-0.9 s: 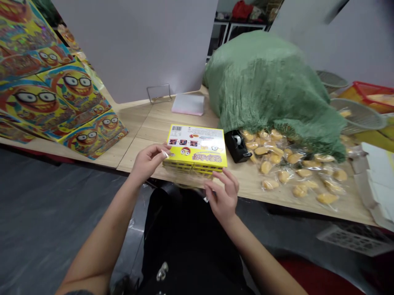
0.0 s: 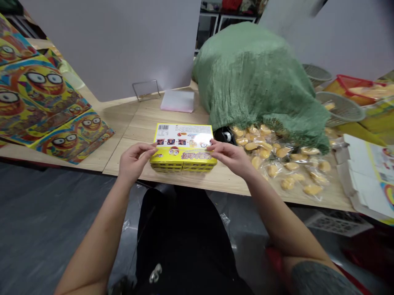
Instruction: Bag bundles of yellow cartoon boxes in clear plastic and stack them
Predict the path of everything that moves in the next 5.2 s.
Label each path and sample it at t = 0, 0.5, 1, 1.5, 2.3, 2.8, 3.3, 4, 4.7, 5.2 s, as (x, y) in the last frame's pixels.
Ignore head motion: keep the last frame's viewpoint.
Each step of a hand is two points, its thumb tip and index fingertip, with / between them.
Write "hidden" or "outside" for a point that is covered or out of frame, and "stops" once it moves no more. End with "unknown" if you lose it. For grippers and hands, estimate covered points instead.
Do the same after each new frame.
bundle of yellow cartoon boxes in clear plastic: (183, 148) (184, 147) (183, 146) (184, 145) (184, 145) (185, 140) (185, 140) (182, 141) (184, 140) (180, 157)
left hand: (156, 150)/(154, 150) (156, 146)/(156, 147) (157, 144)/(156, 144) (158, 143)/(157, 144) (156, 140)/(156, 142) (157, 139)/(156, 141) (157, 140)/(158, 142) (179, 157)/(174, 136) (164, 164)/(154, 147) (137, 135)/(139, 128)
right hand: (213, 155)/(212, 156) (213, 149)/(213, 152) (215, 146)/(217, 149) (215, 145)/(215, 148) (216, 143)/(215, 146) (214, 141)/(212, 145) (212, 141)/(212, 145) (197, 154)/(199, 137) (204, 157)/(206, 149) (204, 134)/(206, 123)

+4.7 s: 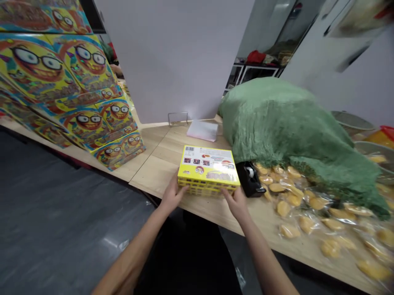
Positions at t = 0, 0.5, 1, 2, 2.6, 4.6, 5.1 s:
bundle of yellow cartoon boxes in clear plastic: (208, 170) (202, 185) (201, 186) (204, 182) (201, 173) hidden hidden
left hand: (186, 189)/(179, 171) (171, 158)/(171, 152) (163, 164)/(175, 159) (186, 199)/(179, 182) (179, 175)/(181, 171) unknown
right hand: (226, 190)/(228, 182) (230, 168)/(231, 158) (247, 184)/(234, 175) (219, 197)/(220, 187) (205, 193)/(209, 173) unknown

